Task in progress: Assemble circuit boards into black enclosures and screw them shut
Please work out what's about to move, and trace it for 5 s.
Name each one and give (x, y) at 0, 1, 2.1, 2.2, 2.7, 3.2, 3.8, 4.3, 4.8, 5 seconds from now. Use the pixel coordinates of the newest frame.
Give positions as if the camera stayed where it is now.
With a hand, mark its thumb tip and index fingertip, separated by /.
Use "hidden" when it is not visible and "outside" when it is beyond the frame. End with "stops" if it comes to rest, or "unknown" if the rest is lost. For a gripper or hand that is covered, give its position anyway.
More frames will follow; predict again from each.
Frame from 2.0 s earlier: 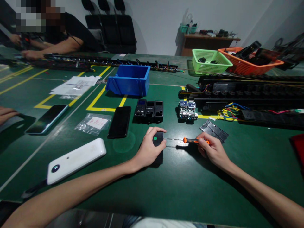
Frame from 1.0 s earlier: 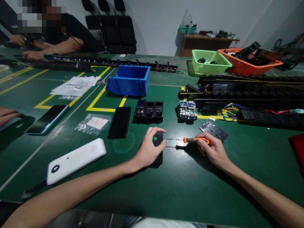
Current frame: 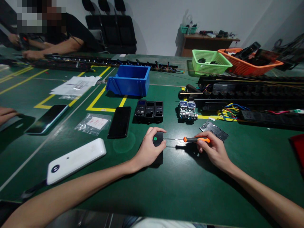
black plastic enclosure: (158, 143) (158, 143) (158, 144) (158, 145) (158, 144) (159, 146) (161, 151) (164, 157) (169, 152) (170, 150)
orange and black screwdriver: (190, 139) (190, 140) (191, 142) (191, 142) (193, 140) (188, 140) (188, 141) (196, 142) stops
left hand: (164, 140)/(166, 134) (164, 140)/(167, 134) (164, 142)/(167, 135) (164, 142)/(167, 135) (164, 142)/(167, 135) (166, 144)/(169, 133) (169, 156)/(168, 136) (169, 166)/(169, 147) (171, 165)/(173, 137) (173, 165)/(172, 134)
right hand: (198, 140)/(197, 139) (195, 143)/(195, 140) (195, 143)/(194, 143) (195, 143)/(194, 144) (197, 141)/(198, 142) (192, 144)/(192, 140) (192, 146)/(190, 140) (174, 159)/(167, 143) (178, 160)/(174, 141) (178, 161)/(176, 141)

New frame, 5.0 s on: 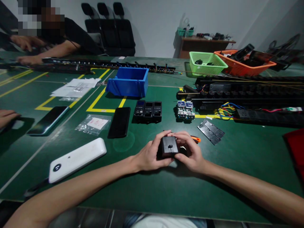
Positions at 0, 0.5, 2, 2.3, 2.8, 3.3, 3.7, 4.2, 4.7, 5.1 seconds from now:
black plastic enclosure: (168, 147) (169, 148) (167, 138) (165, 139) (158, 136) (155, 134) (154, 135) (156, 137) stops
orange and black screwdriver: (192, 138) (192, 138) (192, 138) (192, 138) (181, 135) (186, 134) (189, 138) (188, 141) stops
left hand: (171, 161)/(170, 131) (172, 163)/(170, 131) (167, 141)/(164, 130) (167, 142)/(163, 125) (163, 135)/(155, 119) (164, 137)/(153, 120) (164, 139)/(157, 121) (164, 141)/(162, 125) stops
right hand: (175, 157)/(173, 137) (175, 157)/(174, 138) (169, 153)/(169, 137) (168, 155)/(167, 136) (175, 142)/(174, 136) (192, 138)/(191, 134) (194, 143)/(195, 139) (193, 145)/(193, 141) (193, 147)/(192, 140) (193, 148)/(193, 147)

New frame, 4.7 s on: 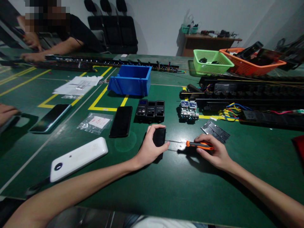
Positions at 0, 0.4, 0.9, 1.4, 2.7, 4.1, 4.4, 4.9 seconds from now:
right hand: (197, 149)/(196, 143) (197, 151)/(198, 150) (197, 144)/(193, 138) (193, 142)/(191, 147) (195, 149)/(191, 144) (195, 150)/(192, 147) (196, 143)/(193, 148) (196, 150)/(194, 147)

